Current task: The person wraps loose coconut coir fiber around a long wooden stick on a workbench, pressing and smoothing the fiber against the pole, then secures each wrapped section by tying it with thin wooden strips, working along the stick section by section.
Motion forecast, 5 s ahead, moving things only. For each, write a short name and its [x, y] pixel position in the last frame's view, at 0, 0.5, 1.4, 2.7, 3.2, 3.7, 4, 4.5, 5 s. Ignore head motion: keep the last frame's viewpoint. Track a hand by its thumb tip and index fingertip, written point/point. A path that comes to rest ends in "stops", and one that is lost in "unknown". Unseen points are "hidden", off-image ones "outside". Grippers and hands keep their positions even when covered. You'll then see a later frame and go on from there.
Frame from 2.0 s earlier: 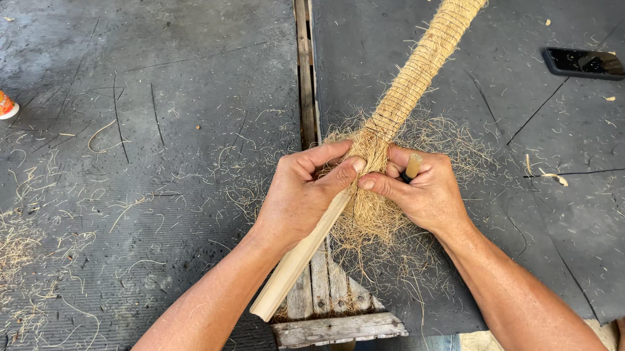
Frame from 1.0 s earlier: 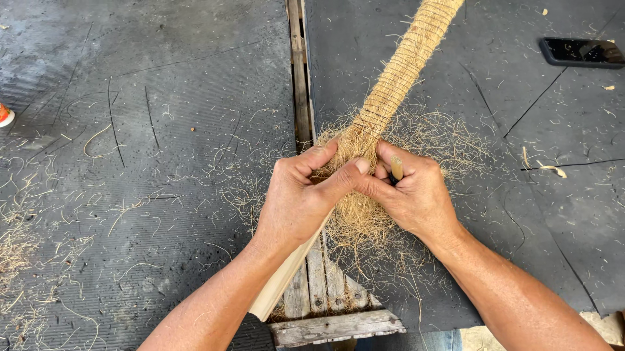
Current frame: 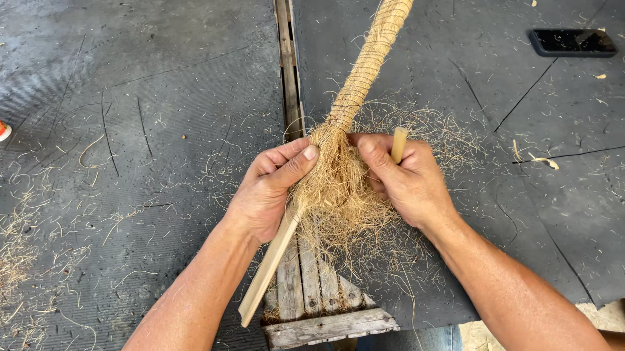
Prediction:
long wooden stick wrapped in coir fiber: [338, 123] [347, 128] [362, 135] [364, 138] [360, 141] [360, 137] [353, 127] [326, 117] [361, 132]
small wooden bobbin with black thread: [397, 151] [386, 158] [388, 158] [394, 153] [391, 154] [392, 160] [400, 153] [422, 149] [400, 153]
left hand: [313, 152]/[330, 145] [319, 159]/[333, 154] [328, 165]/[345, 176] [337, 167]/[338, 162] [355, 189]/[335, 168] [341, 178]/[333, 158] [333, 171]/[328, 157] [312, 156]/[313, 143] [339, 178]/[336, 164]
right hand: [366, 145]/[348, 143] [341, 174]/[347, 153] [339, 180]/[348, 174] [350, 167]/[352, 166] [347, 165]/[350, 169] [348, 162]/[351, 173] [374, 142]/[385, 181] [375, 135]/[370, 130] [356, 163]/[359, 173]

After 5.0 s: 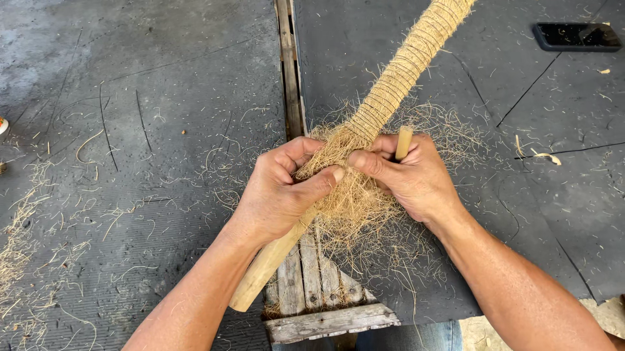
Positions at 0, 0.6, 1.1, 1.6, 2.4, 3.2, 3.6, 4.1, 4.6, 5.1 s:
long wooden stick wrapped in coir fiber: [363, 127] [367, 123] [372, 115] [372, 115] [348, 111] [372, 91] [379, 82] [365, 85] [382, 111] [366, 130]
small wooden bobbin with black thread: [402, 148] [403, 148] [398, 147] [396, 148] [400, 145] [396, 135] [396, 117] [374, 125] [370, 145] [366, 163]
left hand: [341, 173]/[337, 159] [310, 128]/[324, 145] [343, 115]/[333, 123] [373, 141]/[340, 127] [364, 152]/[361, 159] [365, 144]/[360, 145] [354, 127]/[328, 114] [322, 114]/[313, 112] [340, 157]/[347, 92] [313, 154]/[310, 153]
right hand: [358, 158]/[361, 168] [350, 161]/[357, 170] [350, 163]/[348, 160] [352, 161]/[351, 163] [368, 146]/[363, 143] [372, 127]/[383, 154] [375, 115]/[362, 120] [352, 124]/[344, 117] [339, 149]/[339, 156] [337, 165]/[346, 169]

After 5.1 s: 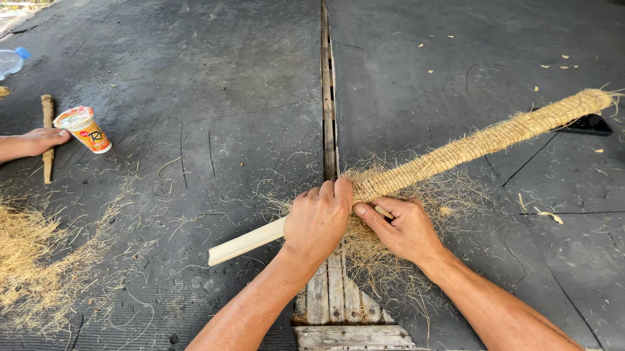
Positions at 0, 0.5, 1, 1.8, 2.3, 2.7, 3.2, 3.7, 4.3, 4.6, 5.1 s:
long wooden stick wrapped in coir fiber: [386, 182] [371, 174] [364, 175] [364, 169] [404, 184] [406, 190] [415, 209] [402, 177] [408, 194] [404, 189] [402, 197]
small wooden bobbin with black thread: [384, 212] [373, 221] [369, 240] [357, 269] [391, 256] [373, 303] [406, 201] [416, 264] [420, 217] [416, 207] [418, 215]
left hand: [338, 199]/[337, 197] [323, 192]/[320, 198] [316, 198]/[315, 200] [319, 190]/[317, 196] [350, 198]/[348, 201] [356, 195]/[354, 200] [366, 206]/[363, 213] [382, 214]/[347, 199] [353, 205]/[349, 207] [369, 225]/[356, 176] [367, 220]/[350, 212]
right hand: [359, 210]/[366, 215] [349, 223]/[355, 216] [348, 231]/[369, 240] [343, 248]/[372, 257] [394, 239]/[401, 243] [385, 284]/[396, 285] [406, 197]/[407, 194] [383, 227]/[415, 254] [385, 210]/[393, 226] [379, 206]/[381, 225] [381, 210]/[391, 237]

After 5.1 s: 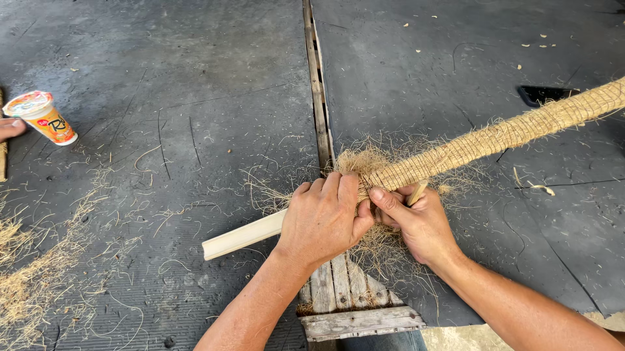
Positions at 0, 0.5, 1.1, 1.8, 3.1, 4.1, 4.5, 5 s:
long wooden stick wrapped in coir fiber: [400, 175] [387, 165] [402, 202] [417, 201] [409, 187] [398, 165] [374, 133] [347, 127]
small wooden bobbin with black thread: [416, 194] [422, 252] [436, 211] [408, 145] [391, 144] [355, 145] [319, 124] [310, 116]
left hand: [365, 202]/[347, 194] [357, 190]/[341, 175] [380, 215]/[369, 196] [381, 224]/[398, 195] [380, 212]/[389, 183] [377, 202]/[378, 161] [346, 170]/[345, 133] [334, 152]/[330, 128]
right hand: [379, 191]/[389, 217] [375, 231]/[410, 247] [417, 192]/[420, 189] [383, 175]/[428, 154] [398, 157]/[379, 134] [406, 178]/[410, 172] [379, 140]/[369, 134] [324, 106]/[316, 107]

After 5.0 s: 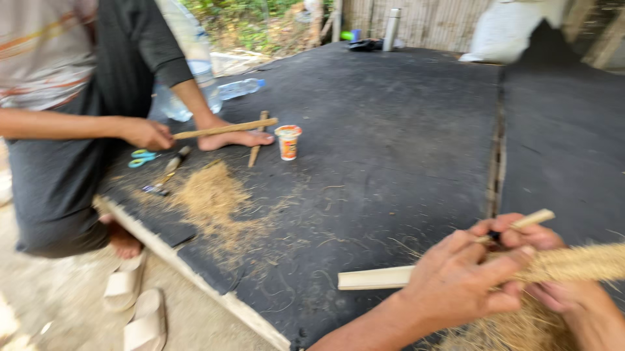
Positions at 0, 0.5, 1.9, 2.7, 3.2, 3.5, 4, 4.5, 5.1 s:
long wooden stick wrapped in coir fiber: [547, 265] [538, 260] [546, 274] [574, 286] [576, 297] [565, 291] [562, 270] [526, 253] [531, 245]
small wooden bobbin with black thread: [500, 233] [555, 236] [551, 341] [582, 339] [594, 343] [592, 334] [579, 309] [544, 286] [588, 289]
left hand: [516, 284]/[522, 255] [511, 293]/[514, 256] [509, 302]/[490, 252] [527, 314]/[515, 274] [542, 341]/[525, 287] [516, 279]/[500, 282] [582, 299]/[540, 328] [503, 304]/[489, 304] [534, 295]/[511, 298]
right hand: [506, 229]/[493, 227] [539, 262]/[523, 251] [524, 333]/[515, 341] [547, 313]/[532, 329] [542, 313]/[547, 350] [539, 312]/[537, 337] [535, 294]/[525, 309] [505, 273]/[497, 292] [549, 279]/[562, 308]

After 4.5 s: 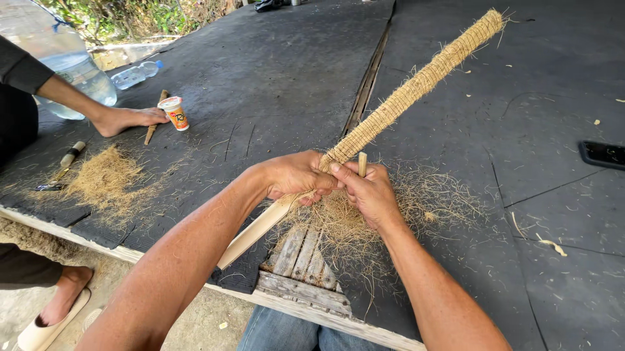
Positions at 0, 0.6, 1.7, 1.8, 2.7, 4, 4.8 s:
long wooden stick wrapped in coir fiber: [348, 147] [343, 140] [319, 147] [323, 151] [339, 142] [339, 143] [347, 143]
small wooden bobbin with black thread: [362, 167] [384, 159] [376, 169] [379, 171] [380, 159] [359, 155] [356, 155]
left hand: [339, 189]/[331, 192] [351, 175]/[337, 181] [306, 160]/[327, 170] [310, 165]/[330, 176] [318, 163]/[343, 175] [323, 170]/[321, 134] [337, 183]/[330, 137]
right hand: [335, 166]/[337, 182] [362, 161]/[372, 178] [359, 171]/[365, 194] [363, 172]/[366, 193] [363, 166]/[363, 167] [369, 146]/[360, 145] [362, 143]/[362, 148]

